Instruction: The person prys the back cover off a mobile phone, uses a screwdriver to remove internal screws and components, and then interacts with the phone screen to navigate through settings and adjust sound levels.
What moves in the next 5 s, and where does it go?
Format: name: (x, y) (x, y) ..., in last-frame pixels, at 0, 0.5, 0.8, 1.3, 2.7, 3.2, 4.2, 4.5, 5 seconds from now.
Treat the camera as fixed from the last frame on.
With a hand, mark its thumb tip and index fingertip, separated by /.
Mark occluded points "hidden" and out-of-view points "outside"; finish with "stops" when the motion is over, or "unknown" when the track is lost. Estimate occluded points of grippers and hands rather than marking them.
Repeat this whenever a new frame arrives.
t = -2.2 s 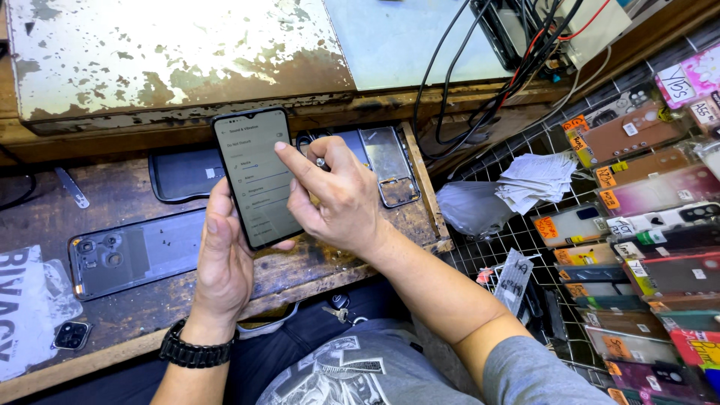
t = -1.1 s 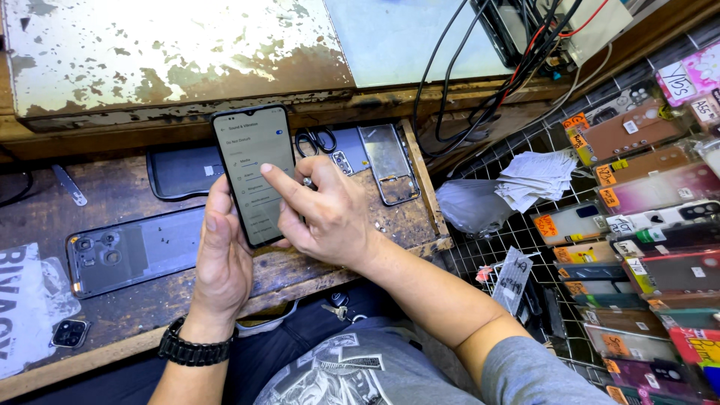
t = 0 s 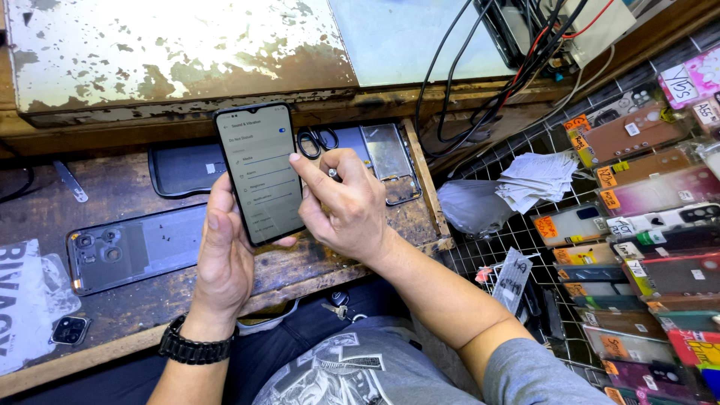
small metal screwdriver: (333, 173) (331, 169) (329, 159) (331, 168) (334, 177) (312, 178) (333, 174) (331, 178) (320, 176)
right hand: (308, 188)/(295, 154) (306, 186)/(292, 151) (304, 177)/(291, 135) (304, 184)/(292, 149) (309, 191)/(299, 155) (290, 198)/(273, 159) (305, 186)/(295, 153) (307, 190)/(295, 160) (298, 194)/(282, 158)

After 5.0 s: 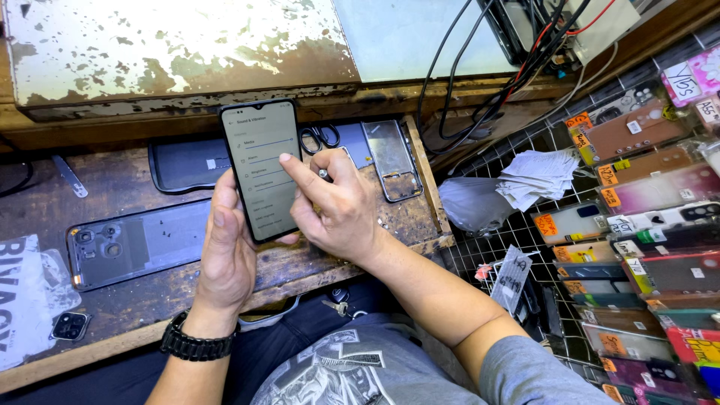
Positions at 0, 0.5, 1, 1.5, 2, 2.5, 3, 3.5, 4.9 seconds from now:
black smartphone without back cover: (267, 170) (270, 171) (270, 173) (269, 172) (269, 171) (264, 170) (263, 170) (263, 168) (297, 214)
small metal screwdriver: (323, 173) (331, 161) (314, 165) (329, 162) (321, 190) (329, 188) (335, 186) (319, 234) hidden
left hand: (217, 212)/(257, 158) (221, 211)/(257, 158) (224, 211)/(261, 160) (221, 211)/(259, 159) (218, 208)/(256, 160) (210, 210)/(251, 159) (209, 211)/(251, 159) (212, 210)/(250, 159) (281, 249)/(263, 208)
right hand: (301, 191)/(285, 155) (304, 176)/(293, 140) (294, 186)/(275, 147) (307, 179)/(289, 142) (298, 201)/(280, 168) (308, 217)/(293, 187) (312, 199)/(299, 169) (305, 253)/(283, 230) (336, 234)/(326, 216)

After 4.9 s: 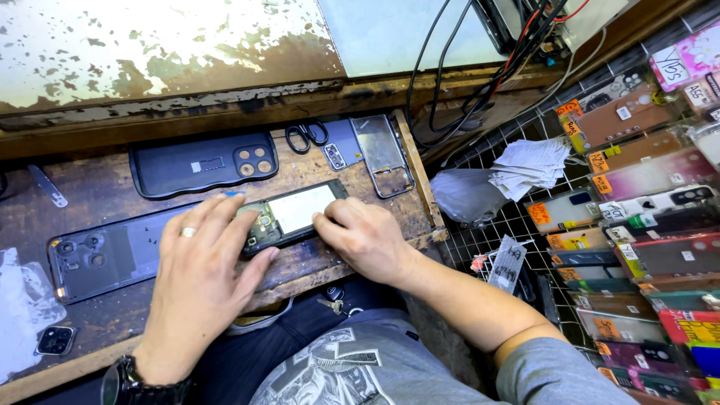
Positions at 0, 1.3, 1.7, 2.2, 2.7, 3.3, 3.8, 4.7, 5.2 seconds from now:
small metal screwdriver: hidden (356, 183) (351, 193) (351, 194) (343, 197) (345, 192) (347, 192) (387, 183) (368, 190)
left hand: (271, 255)/(250, 214) (274, 254)/(258, 209) (274, 254)/(257, 209) (274, 252)/(256, 207) (273, 252)/(254, 208) (273, 252)/(255, 207) (283, 250)/(263, 207) (317, 201)/(309, 206) (165, 234)/(160, 228)
right hand: (327, 237)/(316, 218) (367, 169)/(368, 156) (359, 178)/(359, 166) (341, 200)/(345, 177) (341, 195)/(336, 162) (341, 206)/(345, 175) (342, 200)/(342, 171) (383, 190)/(408, 153) (365, 197)/(377, 165)

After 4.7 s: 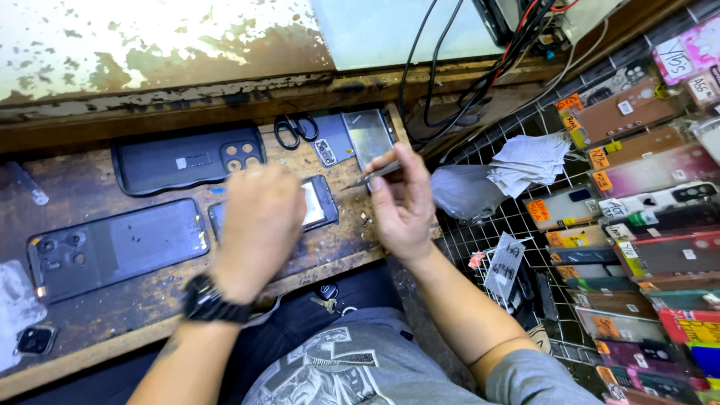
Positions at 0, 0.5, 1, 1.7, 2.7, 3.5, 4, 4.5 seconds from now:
small metal screwdriver: (377, 173) (357, 180) (352, 187) (352, 182) (354, 185) (364, 179) (362, 177) (360, 187)
left hand: (305, 192)/(296, 197) (147, 226)/(141, 220) (300, 236)/(282, 184) (298, 231)/(280, 183) (331, 195)/(330, 194) (198, 207)/(191, 207) (227, 223)/(212, 192) (296, 226)/(286, 175)
right hand: (373, 181)/(398, 142) (354, 187)/(366, 155) (348, 194)/(354, 167) (344, 195)/(354, 163) (345, 189)/(354, 163) (364, 184)/(390, 145) (359, 187)/(382, 150) (356, 197)/(374, 166)

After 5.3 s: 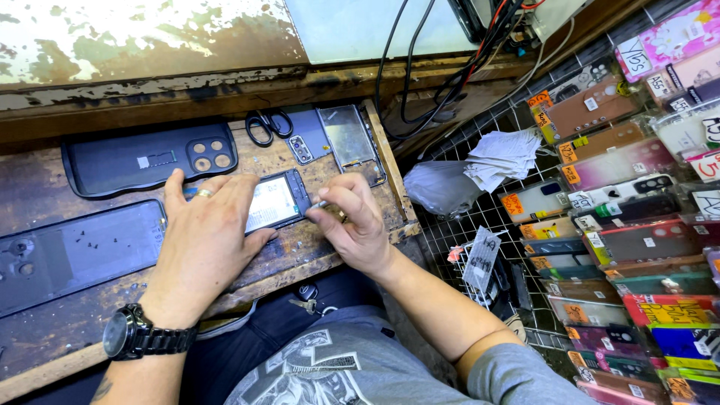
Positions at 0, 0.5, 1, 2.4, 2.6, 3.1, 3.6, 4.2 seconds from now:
small metal screwdriver: (322, 204) (312, 207) (303, 210) (289, 215) (288, 216) (325, 195) (350, 196) (328, 199)
left hand: (269, 232)/(254, 181) (269, 234)/(255, 184) (272, 227)/(276, 196) (265, 230)/(266, 225) (265, 230)/(266, 222) (262, 229)/(264, 219) (116, 224)/(104, 228) (262, 243)/(241, 187)
right hand: (312, 216)/(321, 193) (315, 206)/(308, 182) (304, 211)/(306, 194) (290, 217)/(290, 187) (286, 222)/(287, 196) (321, 202)/(347, 166) (348, 201)/(374, 166) (325, 209)/(343, 177)

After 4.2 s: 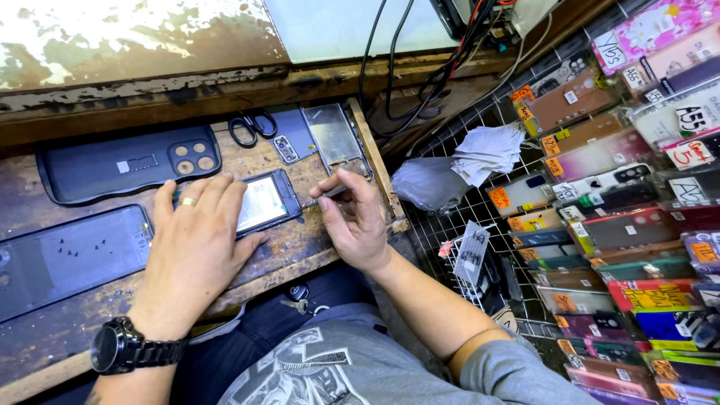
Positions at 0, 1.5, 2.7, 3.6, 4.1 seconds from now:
small metal screwdriver: (327, 194) (309, 196) (301, 198) (310, 200) (305, 199)
left hand: (263, 240)/(240, 184) (254, 232)/(232, 197) (252, 231)/(228, 198) (284, 214)/(275, 202) (285, 214)/(283, 215)
right hand: (324, 204)/(342, 170) (304, 207)/(302, 181) (302, 207)/(303, 175) (303, 205)/(311, 183) (303, 212)/(311, 184)

